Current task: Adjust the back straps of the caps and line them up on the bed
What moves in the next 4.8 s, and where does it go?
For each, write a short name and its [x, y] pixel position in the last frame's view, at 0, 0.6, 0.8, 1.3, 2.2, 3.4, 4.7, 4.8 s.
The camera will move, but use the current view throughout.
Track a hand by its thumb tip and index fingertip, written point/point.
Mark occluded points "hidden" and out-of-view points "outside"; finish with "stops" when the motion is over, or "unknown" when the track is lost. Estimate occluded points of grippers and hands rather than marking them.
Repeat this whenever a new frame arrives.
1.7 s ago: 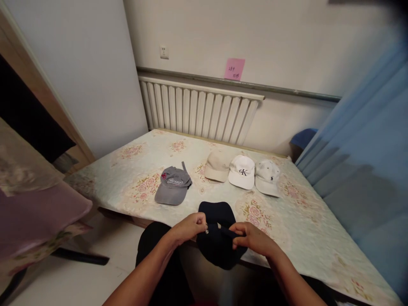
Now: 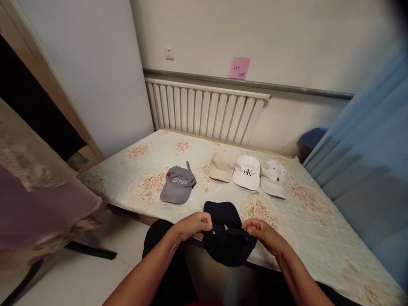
left hand: [213, 229]/[209, 229] [215, 234]/[213, 233] [215, 235]/[213, 234] [218, 223]/[216, 221] [223, 217]/[221, 215] [224, 230]/[224, 225] stops
right hand: [247, 230]/[243, 230] [227, 233]/[224, 236] [227, 235]/[225, 238] [230, 225]/[229, 229] [231, 219]/[230, 218] [229, 223]/[231, 221] [231, 225]/[234, 226] [231, 224]/[233, 225]

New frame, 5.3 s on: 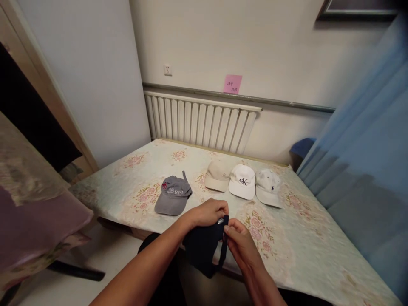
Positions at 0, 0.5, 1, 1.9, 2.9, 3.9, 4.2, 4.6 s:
black baseball cap: [206, 242] [220, 217] [231, 217] [230, 224] [240, 222] [240, 226] stops
left hand: [223, 215]/[225, 216] [236, 260]/[244, 249] [228, 221]/[232, 219] [228, 225]/[225, 217] [233, 228]/[231, 232] [228, 227]/[226, 235] [227, 230]/[225, 236] [227, 233]/[224, 238]
right hand: [225, 227]/[227, 229] [239, 200]/[242, 202] [239, 211]/[244, 211] [230, 220]/[229, 216] [239, 230]/[242, 238] [235, 234]/[237, 240] [234, 235]/[236, 238] [232, 236]/[232, 235]

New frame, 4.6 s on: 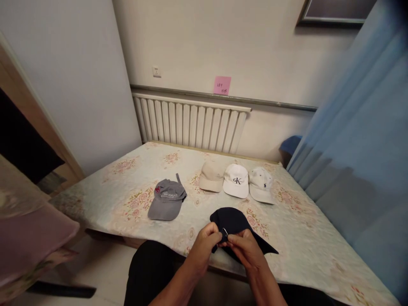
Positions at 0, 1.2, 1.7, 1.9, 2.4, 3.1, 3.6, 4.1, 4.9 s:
black baseball cap: [234, 228] [233, 230] [232, 231] [232, 231] [231, 232] [231, 235] [232, 235] [232, 235] [228, 260]
left hand: [222, 235]/[219, 240] [222, 233]/[220, 235] [221, 232]/[217, 235] [221, 230]/[215, 234] [217, 232]/[210, 227] [216, 231]/[209, 224] [216, 231]/[213, 229] [218, 239]/[224, 226] [224, 231]/[219, 237]
right hand: [227, 237]/[227, 237] [225, 236]/[225, 234] [223, 238]/[224, 239] [222, 239]/[224, 239] [224, 233]/[225, 239] [224, 225]/[230, 233] [226, 227]/[236, 235] [228, 225]/[234, 234] [233, 225]/[235, 233]

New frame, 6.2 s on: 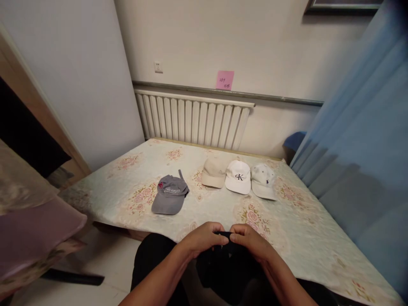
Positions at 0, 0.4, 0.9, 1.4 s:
black baseball cap: [228, 264] [231, 255] [225, 236] [223, 231]
left hand: [226, 240]/[225, 240] [222, 229]/[223, 230] [204, 220]/[209, 211] [218, 210]/[221, 207]
right hand: [229, 236]/[237, 242] [232, 233]/[234, 236] [242, 215]/[238, 211] [238, 217]/[235, 212]

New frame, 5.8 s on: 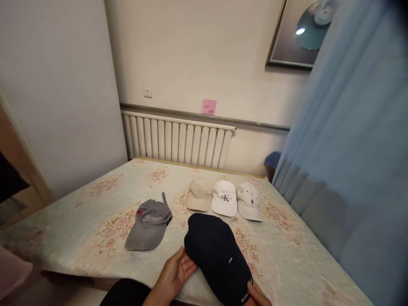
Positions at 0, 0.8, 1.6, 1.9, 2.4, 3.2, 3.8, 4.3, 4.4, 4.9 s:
black baseball cap: [217, 255] [246, 231] [245, 237] [244, 241] stops
gray baseball cap: [149, 224] [149, 224] [149, 224] [149, 224] [149, 224] [166, 234] [188, 254] [201, 266] [202, 273] [200, 288]
left hand: [186, 247]/[190, 249] [182, 261]/[186, 254] [181, 261]/[187, 255] [181, 263]/[187, 258] unknown

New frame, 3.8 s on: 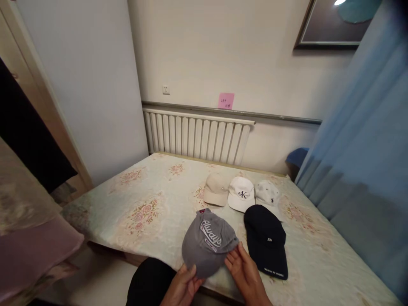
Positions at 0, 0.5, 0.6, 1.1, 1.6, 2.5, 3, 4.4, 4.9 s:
gray baseball cap: [208, 243] [221, 256] [222, 262] [221, 275] [221, 276] [219, 251] [218, 271] [215, 265] [215, 267]
left hand: [196, 264]/[198, 248] [189, 268]/[200, 260] [190, 260]/[200, 254] [195, 267]/[201, 247] [194, 257]/[200, 242] [209, 245]/[212, 240] [212, 264]/[212, 266] [219, 274]/[222, 268] [216, 271]/[221, 264]
right hand: [237, 242]/[230, 242] [245, 255]/[240, 239] [246, 259]/[241, 243] [251, 260]/[242, 249] [251, 271]/[240, 253] [240, 251]/[237, 241] [237, 262]/[236, 268] [223, 265]/[226, 272] [227, 259]/[225, 265]

